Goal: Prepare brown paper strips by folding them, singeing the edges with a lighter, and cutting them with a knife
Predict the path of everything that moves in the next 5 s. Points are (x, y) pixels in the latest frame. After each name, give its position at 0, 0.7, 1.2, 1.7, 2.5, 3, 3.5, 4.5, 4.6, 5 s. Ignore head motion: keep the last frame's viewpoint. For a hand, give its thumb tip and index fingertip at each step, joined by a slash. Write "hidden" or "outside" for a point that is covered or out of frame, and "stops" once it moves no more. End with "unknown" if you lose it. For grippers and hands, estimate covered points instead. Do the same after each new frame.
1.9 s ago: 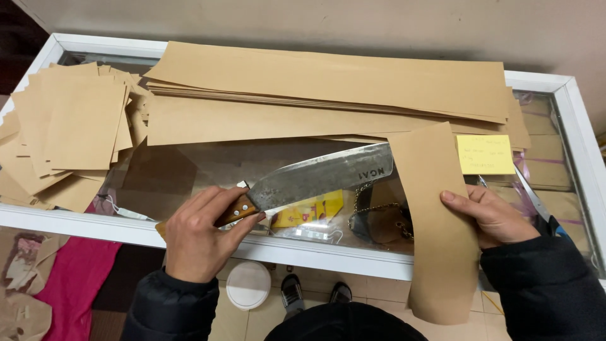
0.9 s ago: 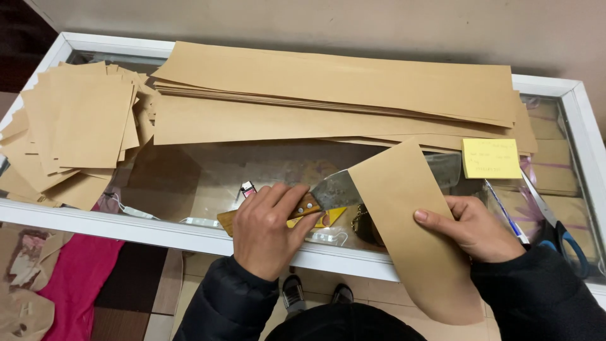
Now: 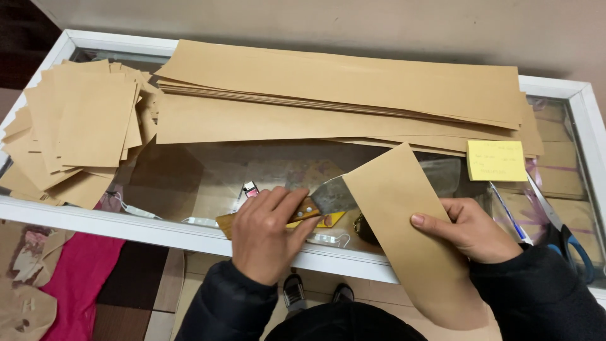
knife with wooden handle: (333, 197) (330, 204) (293, 204) (330, 204) (227, 176) (176, 162) (167, 168) stops
brown paper strip: (417, 237) (408, 241) (432, 243) (404, 247) (414, 241) (356, 188) (359, 169) (302, 182) (302, 182) (319, 197)
left hand: (319, 219)/(306, 195) (322, 221)/(309, 199) (279, 226)/(264, 199) (325, 224)/(313, 200) (219, 206)/(197, 188) (177, 188)/(153, 182) (306, 194)/(291, 168) (245, 181)/(250, 203) (246, 183)/(250, 210) (259, 194)/(259, 175)
right hand: (414, 220)/(404, 224) (406, 225)/(398, 232) (430, 225)/(421, 230) (404, 237)/(396, 243) (414, 234)/(399, 232) (348, 168)/(340, 161) (353, 147)/(356, 151) (409, 214)/(412, 216) (406, 211)/(411, 211) (396, 214)/(398, 212)

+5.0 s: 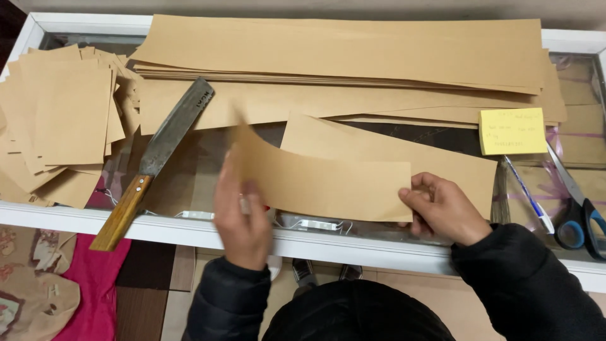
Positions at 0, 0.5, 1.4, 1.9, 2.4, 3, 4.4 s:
red lighter: (252, 192) (252, 192) (252, 192) (252, 192) (252, 192) (252, 192) (312, 171)
brown paper strip: (317, 185) (353, 189) (355, 191) (355, 192) (355, 191) (372, 193) (369, 185)
left hand: (251, 187)/(250, 166) (360, 218)/(371, 185) (316, 203)/(313, 170) (315, 202)/(315, 169) (315, 201)/(315, 169) (341, 209)/(336, 173) (310, 182)/(313, 166)
right hand: (402, 196)/(403, 194) (402, 193)/(400, 202) (397, 193)/(407, 209) (398, 194)/(409, 209) (398, 193)/(409, 208) (417, 179)/(431, 176) (321, 215)/(321, 188)

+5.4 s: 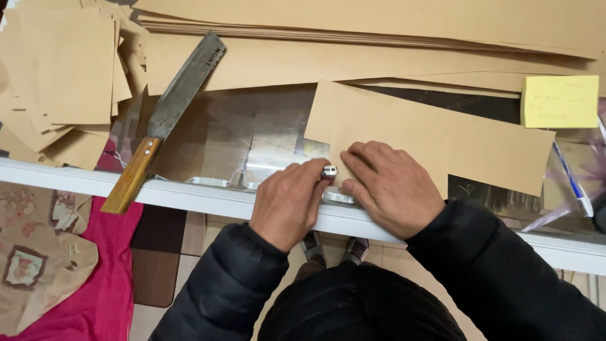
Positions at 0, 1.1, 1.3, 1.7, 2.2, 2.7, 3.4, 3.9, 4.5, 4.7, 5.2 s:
knife with wooden handle: (163, 123) (163, 123) (163, 123) (163, 123) (163, 123) (163, 123) (163, 123) (163, 123) (167, 126) (161, 130) (275, 156)
red lighter: (328, 173) (323, 181) (275, 165) (251, 156) stops
brown paper strip: (388, 170) (387, 165) (384, 161) (381, 159) (383, 165) (388, 166) (388, 160) (342, 182) (393, 149) (414, 148) (451, 119)
left hand: (327, 184)/(329, 170) (323, 186)/(325, 158) (278, 169)/(269, 135) (271, 160)/(261, 144) (348, 166)/(333, 162) (354, 161)/(329, 152) (360, 155)/(343, 129) (303, 168)/(308, 165) (178, 151)/(142, 126) (166, 155)/(136, 127) (268, 183)/(248, 149)
right hand: (344, 184)/(343, 159) (351, 179)/(345, 153) (359, 173)/(349, 151) (373, 165)/(388, 116) (371, 171)/(388, 126) (371, 172)/(386, 130) (393, 152)/(403, 138) (351, 195)/(347, 192) (396, 157)/(383, 160) (419, 155)/(404, 159) (456, 128)/(439, 136)

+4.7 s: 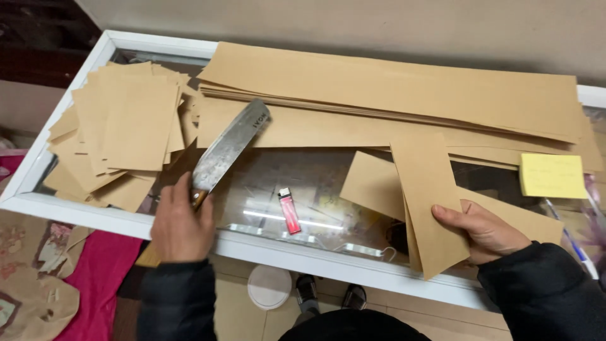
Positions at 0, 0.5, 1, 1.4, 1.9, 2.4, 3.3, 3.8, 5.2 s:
knife with wooden handle: (207, 175) (318, 204) (325, 200) (358, 188) (357, 195) (315, 202) (318, 206) (353, 205) (329, 205)
brown paper strip: (431, 204) (461, 181) (442, 188) (418, 203) (424, 210) (442, 208) (440, 217) (412, 223) (421, 238)
left hand: (209, 198)/(188, 172) (310, 229)/(293, 197) (320, 221)/(304, 193) (355, 209)/(338, 181) (352, 217)/(336, 185) (309, 228)/(292, 195) (317, 230)/(298, 196) (355, 225)/(339, 194) (322, 228)/(307, 193)
right hand: (437, 210)/(422, 214) (466, 189)/(451, 195) (446, 197)/(439, 202) (423, 217)/(416, 216) (430, 223)/(422, 224) (445, 220)/(441, 222) (445, 227)/(440, 229) (421, 238)/(413, 239) (429, 251)/(420, 250)

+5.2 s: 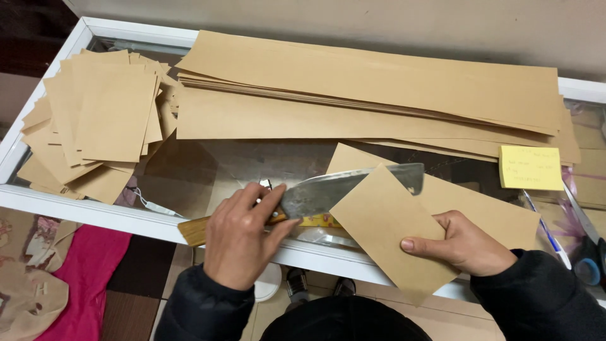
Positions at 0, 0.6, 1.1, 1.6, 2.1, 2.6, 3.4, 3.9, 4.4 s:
knife with wooden handle: (303, 199) (227, 173) (218, 173) stops
brown paper strip: (398, 232) (400, 209) (360, 182) (239, 148) (114, 107) (102, 106) stops
brown paper strip: (445, 199) (445, 199) (445, 199) (445, 199) (445, 199) (411, 197) (424, 203) (354, 177) (365, 188)
left hand: (297, 223)/(281, 188) (233, 193)/(209, 169) (274, 203)/(249, 163) (185, 173)/(179, 166) (80, 144)/(40, 133) (274, 219)/(269, 205) (335, 214)/(317, 181) (269, 172)/(278, 186) (292, 203)/(298, 167)
right hand: (405, 245)/(397, 244) (405, 221)/(395, 227) (359, 185)/(342, 198) (299, 191)/(282, 188) (342, 183)/(327, 179) (393, 204)/(413, 164) (416, 181)/(420, 174) (419, 207)/(413, 205) (418, 203)/(422, 221)

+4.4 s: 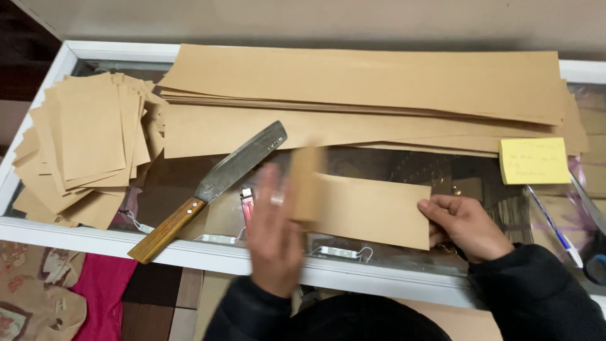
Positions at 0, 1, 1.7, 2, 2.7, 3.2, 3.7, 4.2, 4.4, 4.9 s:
red lighter: (248, 208) (248, 208) (248, 208) (248, 208) (248, 208) (248, 208) (248, 208) (248, 208) (248, 208) (276, 199)
brown paper strip: (352, 207) (374, 208) (373, 209) (373, 209) (373, 209) (373, 210) (362, 211) stops
left hand: (285, 218)/(286, 182) (395, 243)/(385, 208) (329, 225)/(334, 193) (329, 225)/(335, 194) (329, 224)/(335, 194) (330, 225)/(335, 195) (329, 228)/(333, 198) (325, 228)/(330, 200) (267, 212)/(257, 197) (281, 210)/(278, 197)
right hand: (419, 203)/(425, 222) (411, 211)/(420, 226) (415, 214)/(428, 229) (415, 214)/(427, 229) (416, 213)/(426, 227) (416, 213)/(431, 227) (391, 207)/(393, 191) (321, 237)/(335, 202) (317, 241)/(336, 201) (318, 238)/(331, 198)

